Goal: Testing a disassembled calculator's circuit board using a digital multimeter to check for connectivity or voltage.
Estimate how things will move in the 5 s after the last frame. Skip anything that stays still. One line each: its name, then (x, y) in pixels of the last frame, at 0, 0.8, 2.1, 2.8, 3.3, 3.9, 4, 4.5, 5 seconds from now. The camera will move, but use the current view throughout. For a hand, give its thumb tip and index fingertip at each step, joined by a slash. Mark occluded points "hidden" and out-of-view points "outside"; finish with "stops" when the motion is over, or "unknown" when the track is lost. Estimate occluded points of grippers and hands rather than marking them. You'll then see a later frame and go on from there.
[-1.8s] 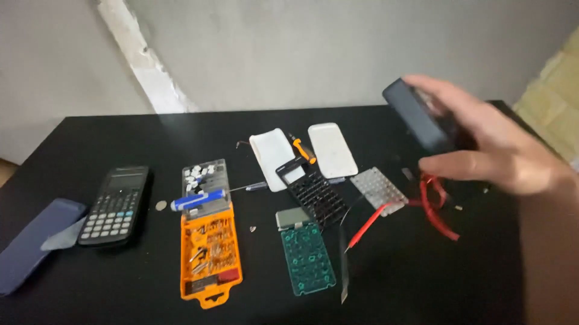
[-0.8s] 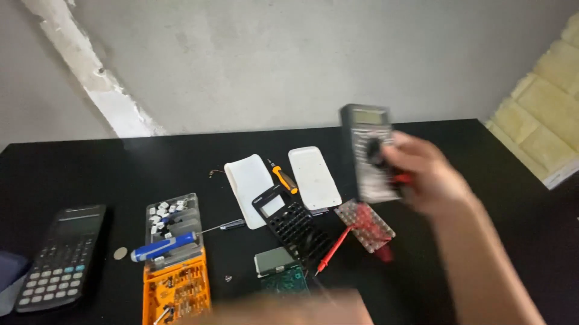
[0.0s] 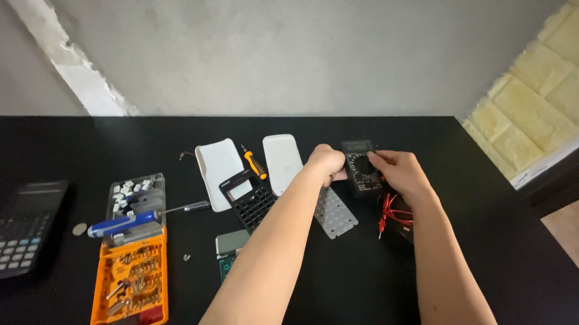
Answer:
green circuit board with LCD: (230, 257) (230, 257) (230, 257) (208, 258) (189, 262) (209, 269) (214, 268) (208, 278) (206, 278)
black calculator front frame: (251, 201) (251, 201) (210, 196) (223, 183) (198, 178) (198, 178) (198, 178) (242, 198) (228, 189)
left hand: (344, 159)/(345, 157) (341, 158)/(329, 161) (131, 243)/(144, 202) (174, 233)/(182, 233) (178, 232)/(185, 231) (200, 236)/(197, 229) (207, 247)/(204, 220) (208, 259)/(203, 221) (210, 208)/(214, 203)
right hand: (363, 155)/(370, 156) (368, 148)/(379, 139) (238, 218)/(250, 175) (252, 199)/(255, 180) (220, 229)/(222, 204) (197, 291)/(200, 242) (206, 256)/(214, 224) (255, 195)/(276, 190) (253, 189)/(254, 191)

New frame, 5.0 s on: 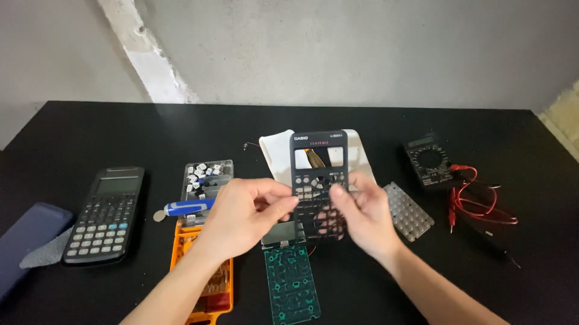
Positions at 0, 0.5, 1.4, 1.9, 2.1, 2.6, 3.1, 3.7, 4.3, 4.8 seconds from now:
black digital multimeter: (430, 162) (430, 162) (430, 162) (430, 162) (430, 160) (427, 181) (419, 204) (415, 206) (398, 205) (400, 207)
black test probe with lead: (498, 249) (498, 249) (524, 272) (578, 292) stops
green circuit board with LCD: (290, 274) (290, 274) (295, 280) (358, 292) stops
black calculator front frame: (319, 185) (367, 273) (364, 265) (364, 265) (389, 260) (362, 245) (334, 233) (338, 236) (357, 250) (357, 250)
gray rubber keypad membrane: (408, 212) (408, 212) (408, 212) (408, 212) (408, 212) (408, 212) (394, 211) (392, 210) (393, 227) (393, 227)
left hand: (297, 203)/(298, 197) (289, 208)/(297, 204) (280, 282)/(276, 275) (385, 290)/(370, 261) (457, 294)/(454, 260) (427, 291)/(419, 251) (389, 240)/(374, 213) (393, 238)/(377, 212) (391, 216)/(383, 220) (401, 208)/(394, 204)
right hand: (335, 184)/(333, 185) (367, 248)/(392, 263) (495, 258)/(510, 266) (460, 170)/(476, 175) (428, 143)/(447, 125) (416, 169)/(436, 157) (407, 194)/(417, 172) (399, 202)/(412, 171) (406, 179)/(406, 173) (406, 184)/(403, 177)

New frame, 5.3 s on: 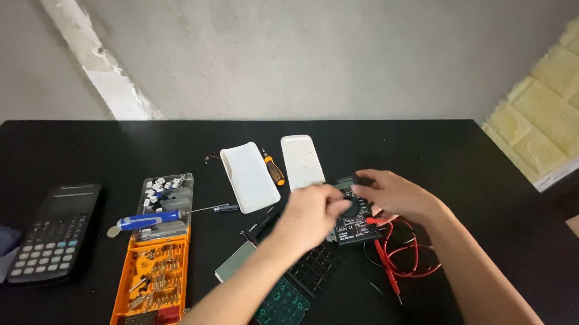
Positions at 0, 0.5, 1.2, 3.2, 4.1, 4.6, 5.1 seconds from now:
red test probe with lead: (388, 271) (388, 271) (383, 280) hidden (270, 312) hidden hidden
black test probe with lead: (452, 268) (452, 268) hidden hidden hidden hidden (150, 251)
green circuit board with LCD: (271, 293) (271, 288) (239, 313) stops
left hand: (343, 206)/(341, 206) (266, 308)/(243, 254) outside unknown
right hand: (353, 187)/(356, 177) (408, 252)/(389, 261) (402, 290)/(410, 292) (336, 227)/(333, 183) stops

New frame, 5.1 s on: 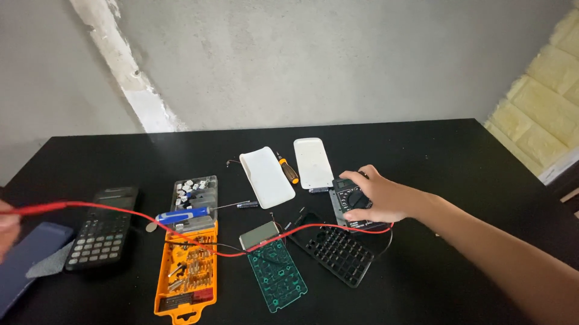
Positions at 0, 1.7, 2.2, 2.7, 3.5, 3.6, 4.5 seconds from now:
red test probe with lead: hidden hidden (210, 259) (305, 218) (203, 261) (221, 263) (310, 223)
black test probe with lead: (185, 240) hidden hidden hidden (190, 264) (210, 264) (303, 218)
right hand: (346, 217)/(345, 177) (350, 216)/(346, 179) (350, 217)/(346, 178) (349, 218)/(344, 178) (371, 166)/(347, 157) (366, 226)/(341, 231) (281, 230)/(280, 225)

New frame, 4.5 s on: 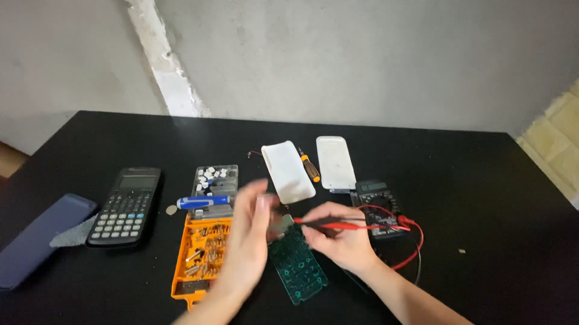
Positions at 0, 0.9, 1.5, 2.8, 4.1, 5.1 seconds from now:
red test probe with lead: (335, 225) (328, 236) (322, 242) (312, 247) (313, 241) (318, 233)
black test probe with lead: (327, 218) (314, 226) (274, 240) (268, 258) (269, 252) (266, 245)
green circuit board with LCD: (296, 262) (286, 253) stops
orange screwdriver bit case with clear lid: (204, 235) (192, 227) stops
left hand: (272, 209)/(275, 189) (299, 260)/(286, 218) (275, 248)/(281, 237) (278, 252)/(275, 251) (282, 253)/(273, 251) (283, 239)/(270, 242)
right hand: (304, 228)/(303, 223) (297, 234)/(302, 234) (294, 243)/(303, 242) (299, 243)/(309, 243) (301, 240)/(311, 241) (299, 233)/(302, 235)

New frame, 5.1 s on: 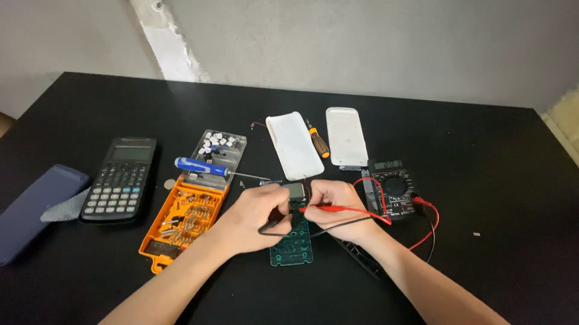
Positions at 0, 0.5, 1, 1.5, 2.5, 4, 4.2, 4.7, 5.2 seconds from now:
red test probe with lead: (327, 209) (329, 207) (327, 211) (326, 212) (322, 235) stops
black test probe with lead: (273, 220) (272, 225) (271, 226) (275, 223) (268, 220) (269, 245) stops
left hand: (291, 215)/(277, 218) (289, 215)/(278, 220) (290, 213)/(279, 218) (289, 217)/(277, 217) (283, 219)/(274, 217) (281, 238)/(272, 237) stops
right hand: (308, 208)/(310, 210) (308, 206)/(309, 208) (306, 210)/(307, 210) (307, 213)/(318, 213) (310, 234)/(324, 234) stops

